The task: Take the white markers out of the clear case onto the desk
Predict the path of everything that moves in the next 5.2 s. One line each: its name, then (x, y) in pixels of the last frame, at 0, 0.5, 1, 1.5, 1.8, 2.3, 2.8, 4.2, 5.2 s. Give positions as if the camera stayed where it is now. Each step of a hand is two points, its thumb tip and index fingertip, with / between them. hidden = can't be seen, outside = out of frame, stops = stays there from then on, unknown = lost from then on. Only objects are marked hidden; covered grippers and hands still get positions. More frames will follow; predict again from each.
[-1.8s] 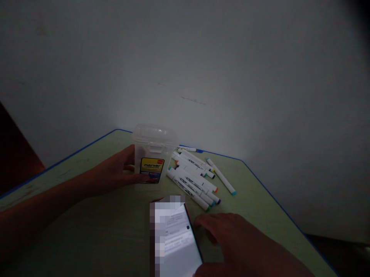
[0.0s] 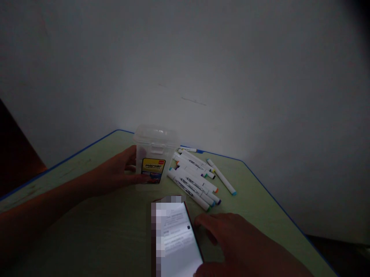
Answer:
smartphone in red case: (175, 239) (175, 239) (175, 239) (175, 239) (175, 239) (175, 239) (175, 239) (176, 248) (176, 248)
right hand: outside/(189, 230) outside/(191, 229) outside/(190, 229) outside/(190, 230) outside/(189, 231) outside/(188, 229) outside/(186, 225) (186, 215)/(175, 203) (187, 219)/(174, 207)

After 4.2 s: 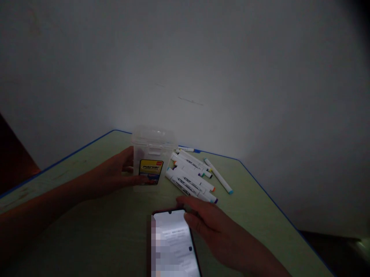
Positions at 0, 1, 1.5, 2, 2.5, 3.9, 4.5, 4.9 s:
right hand: (184, 215)/(173, 204) (185, 219)/(172, 207) stops

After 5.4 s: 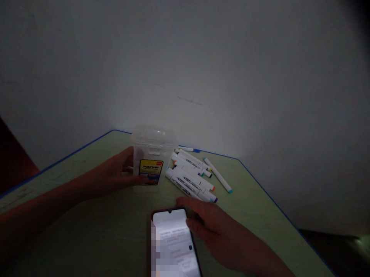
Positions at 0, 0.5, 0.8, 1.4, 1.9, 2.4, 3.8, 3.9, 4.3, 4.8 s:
right hand: (187, 221)/(173, 209) (187, 222)/(173, 208) (187, 222)/(173, 210) (187, 223)/(173, 204) (187, 222)/(171, 207) (187, 223)/(172, 207) (187, 225)/(172, 211) (186, 225)/(172, 211) stops

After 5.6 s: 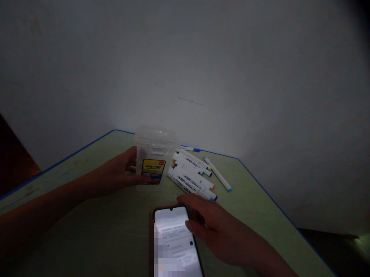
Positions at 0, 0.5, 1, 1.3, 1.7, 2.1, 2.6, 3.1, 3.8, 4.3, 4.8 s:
right hand: (187, 224)/(174, 209) (187, 223)/(174, 209) (187, 225)/(174, 209) (187, 225)/(174, 206) (188, 229)/(176, 205) outside/(175, 203) outside/(173, 208) outside/(172, 207) outside/(172, 208) outside/(173, 208) outside/(173, 207)

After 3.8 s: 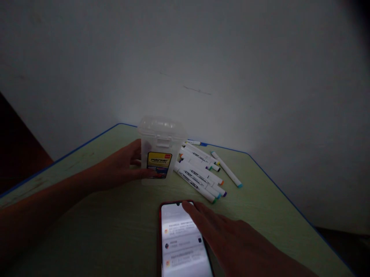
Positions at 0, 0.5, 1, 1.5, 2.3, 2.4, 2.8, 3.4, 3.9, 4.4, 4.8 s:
right hand: outside/(178, 203) outside/(180, 203) (201, 274)/(180, 202) (202, 266)/(178, 202) (201, 267)/(178, 203) (202, 266)/(179, 203) (201, 268)/(178, 203) (200, 264)/(177, 202) (200, 264)/(177, 202) (199, 266)/(177, 203) (198, 263)/(177, 202)

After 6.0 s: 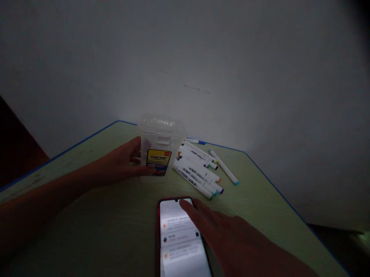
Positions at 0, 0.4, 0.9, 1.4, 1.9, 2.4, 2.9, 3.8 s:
right hand: (201, 269)/(177, 203) outside/(176, 205) outside/(174, 238) outside/(177, 248) outside/(178, 204) (193, 227)/(188, 189) (169, 245)/(167, 230) outside/(183, 189)

